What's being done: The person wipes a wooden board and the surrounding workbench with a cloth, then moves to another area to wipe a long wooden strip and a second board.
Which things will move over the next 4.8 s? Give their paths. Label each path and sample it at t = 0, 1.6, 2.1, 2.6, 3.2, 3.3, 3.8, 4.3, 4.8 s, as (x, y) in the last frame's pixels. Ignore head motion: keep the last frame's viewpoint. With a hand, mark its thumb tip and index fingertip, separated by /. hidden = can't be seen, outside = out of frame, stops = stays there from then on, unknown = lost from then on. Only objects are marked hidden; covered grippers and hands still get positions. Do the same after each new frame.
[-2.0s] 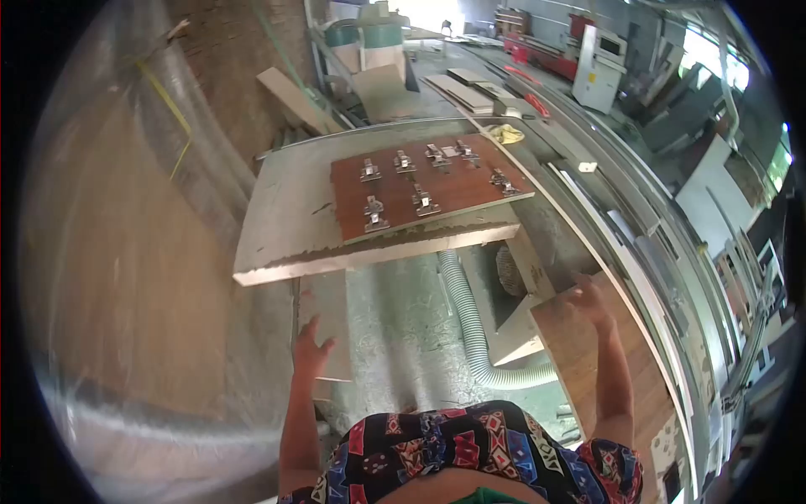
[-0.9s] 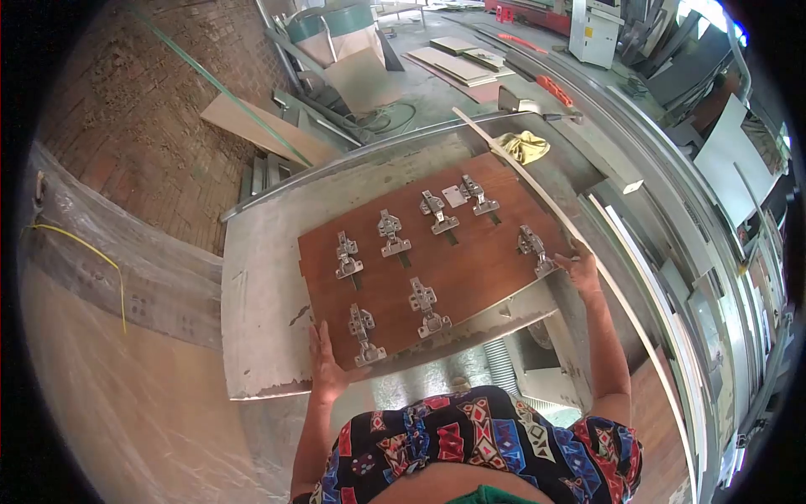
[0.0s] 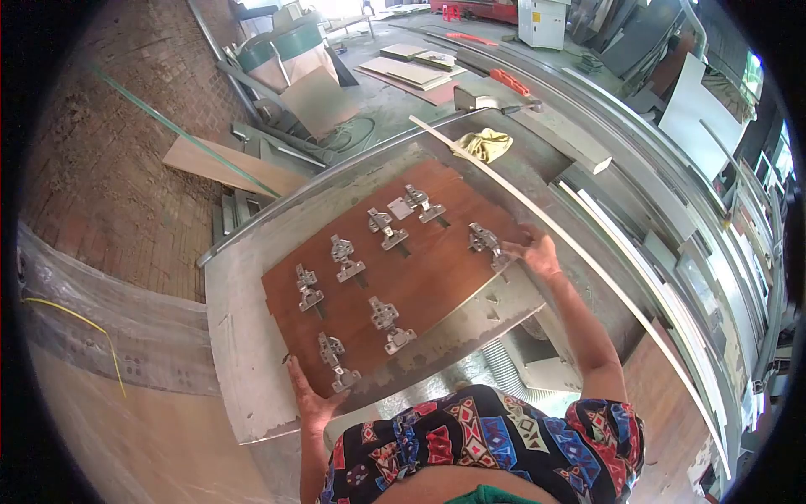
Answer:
brown wooden board with metal hinges: (388, 275) (375, 260) (375, 261) (369, 279) (350, 294) (347, 297) (355, 286) (352, 284) (362, 272)
yellow cloth: (485, 144) (509, 90) (606, 94) (543, 136) (413, 215) (408, 225) (399, 269) stops
left hand: (349, 394)/(293, 358) (340, 376)/(287, 363) (337, 378)/(287, 364) (332, 384)/(285, 368) unknown
right hand: (504, 246)/(519, 224) (523, 59)/(523, 55) (583, 77)/(584, 70) (591, 75)/(572, 61) (415, 154)/(410, 152) (408, 175)/(403, 169) (473, 241)/(477, 223) (475, 240)/(483, 223) (468, 252)/(475, 234)

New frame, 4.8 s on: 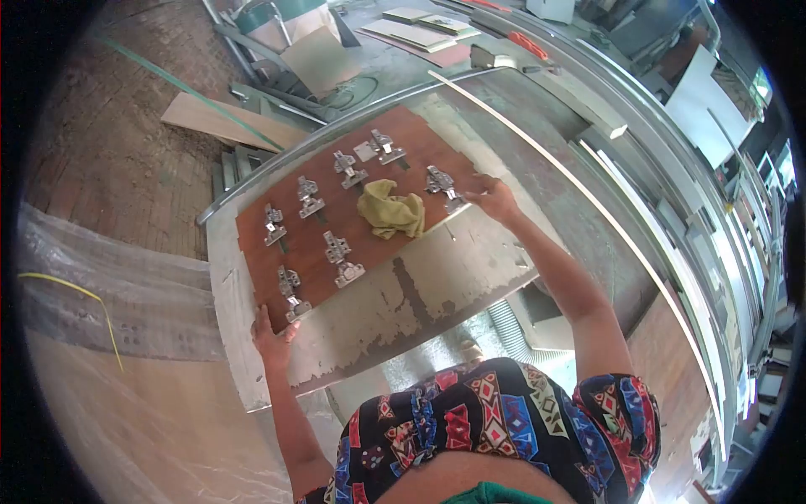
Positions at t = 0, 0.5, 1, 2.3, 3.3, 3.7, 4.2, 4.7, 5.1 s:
small metal screws: (519, 253) (519, 253) (519, 253) (519, 231) (516, 208) stops
right hand: (467, 195)/(476, 178) (454, 245)/(456, 235) (536, 221)/(536, 217) (524, 233)/(522, 230) (450, 191)/(456, 170) (436, 187)/(455, 166) (440, 186)/(461, 169) (449, 191)/(468, 170) (452, 185)/(468, 165)

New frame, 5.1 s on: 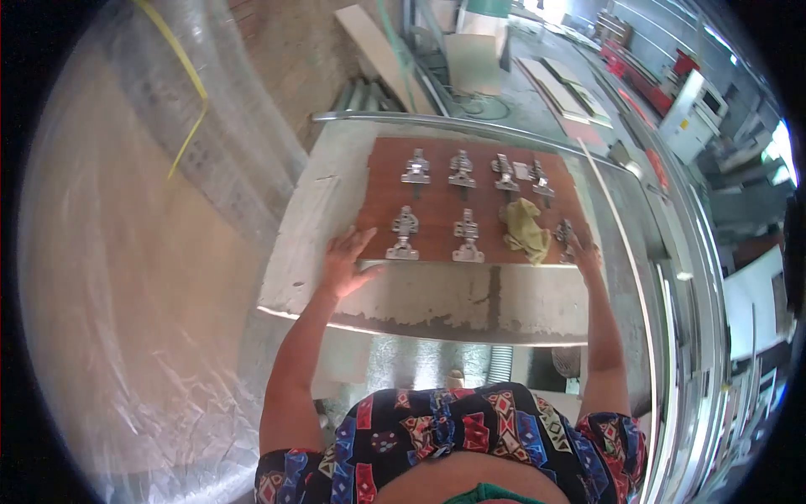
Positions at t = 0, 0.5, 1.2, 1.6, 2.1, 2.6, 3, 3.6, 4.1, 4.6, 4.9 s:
yellow cloth: (525, 229) (521, 227) (502, 171) (519, 174) (541, 179) (280, 272) (284, 242) (365, 104) (338, 122) (316, 153) (284, 213)
left hand: (379, 269)/(372, 230) (389, 233)/(367, 206) (501, 142)/(534, 138) (561, 153)/(585, 163) (541, 246)/(534, 199) (247, 254)/(287, 234) (205, 305)/(214, 283) (254, 307)/(265, 302) (256, 309)/(269, 304) (255, 310)/(265, 302) (248, 322)/(263, 313)
right hand: (571, 237)/(585, 230) (529, 233)/(532, 213) (516, 176)/(527, 159) (557, 175)/(559, 172) (551, 147)/(533, 137) (286, 300)/(277, 271) (284, 255)/(282, 246) (361, 106)/(365, 103) (332, 131)/(335, 118) (319, 167)/(313, 154) (288, 227)/(279, 215)

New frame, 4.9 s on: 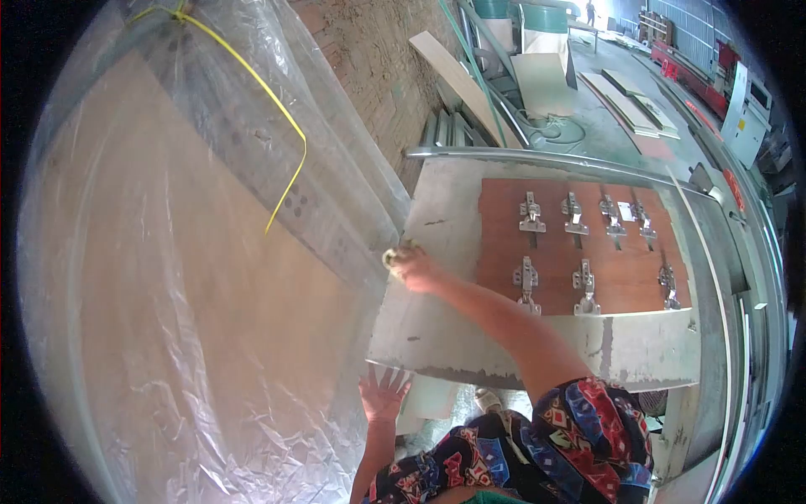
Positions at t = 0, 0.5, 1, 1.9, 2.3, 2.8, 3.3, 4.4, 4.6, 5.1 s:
yellow cloth: (394, 260) (352, 385) (421, 171) (417, 262) (386, 374) (440, 344) (616, 367) (648, 331) (689, 352) (707, 352)
left hand: (359, 377)/(371, 364) (347, 411)/(366, 399) (357, 455)/(377, 445) (382, 433)/(385, 426) (352, 444)/(354, 413) (410, 361)/(391, 335) (437, 368)/(407, 340) unknown
right hand: (400, 276)/(389, 263) (367, 388)/(359, 388) (424, 177)/(417, 169) (427, 278)/(411, 264) (403, 385)/(391, 379) (440, 359)/(436, 338) (608, 377)/(624, 354) (635, 346)/(636, 329) (679, 363)/(687, 349) (702, 364)/(703, 352)

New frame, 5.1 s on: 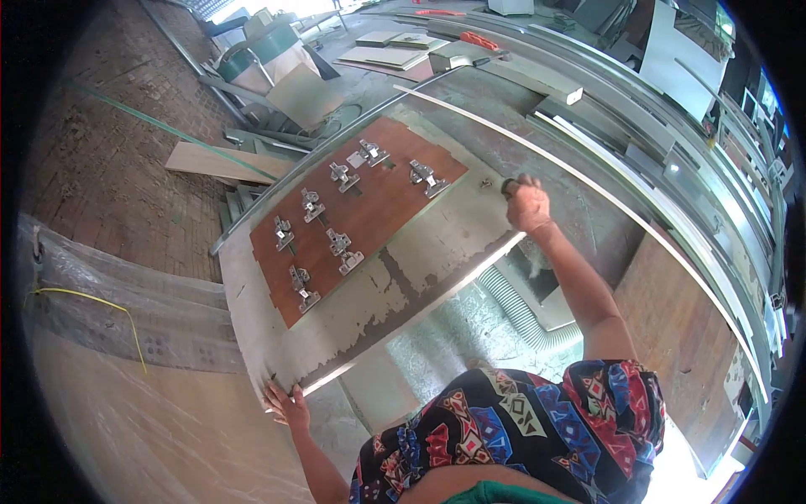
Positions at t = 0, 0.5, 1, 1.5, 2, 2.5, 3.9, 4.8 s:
brown wooden board with metal hinges: (346, 212) (346, 212) (347, 220) (342, 226) (319, 256) (317, 276) (325, 291) (328, 290)
yellow cloth: (513, 188) (511, 193) (451, 175) (449, 177) (426, 233) (409, 273) (243, 237) (328, 134)
left hand: (299, 386)/(269, 383) (299, 388)/(269, 384) (275, 312)/(263, 308) (282, 301)/(264, 298) (256, 337)/(245, 331) (242, 355)/(234, 353) (231, 362)/(231, 364) (231, 364)/(234, 366)
right hand: (516, 201)/(508, 192) (507, 200)/(507, 190) (443, 165)/(445, 167) (441, 168)/(441, 161) (405, 220)/(424, 211) (395, 261)/(411, 252) (246, 250)/(238, 246) (326, 143)/(325, 141)

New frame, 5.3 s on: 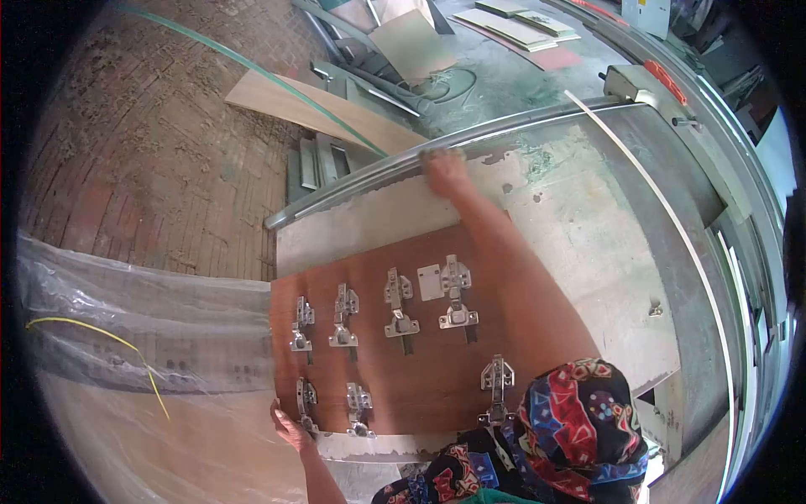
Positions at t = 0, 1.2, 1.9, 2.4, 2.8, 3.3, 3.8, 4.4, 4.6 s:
yellow cloth: (435, 156) (552, 132) (601, 180) (625, 188) (611, 204) (592, 143) (538, 146) (548, 201) (498, 188)
right hand: (431, 169)/(428, 158) (533, 133)/(540, 121) (585, 191)/(584, 186) (619, 191)/(619, 177) (607, 214)/(599, 196) (592, 155)/(594, 126) (540, 154)/(532, 148) (559, 195)/(541, 191) (505, 180)/(486, 175)

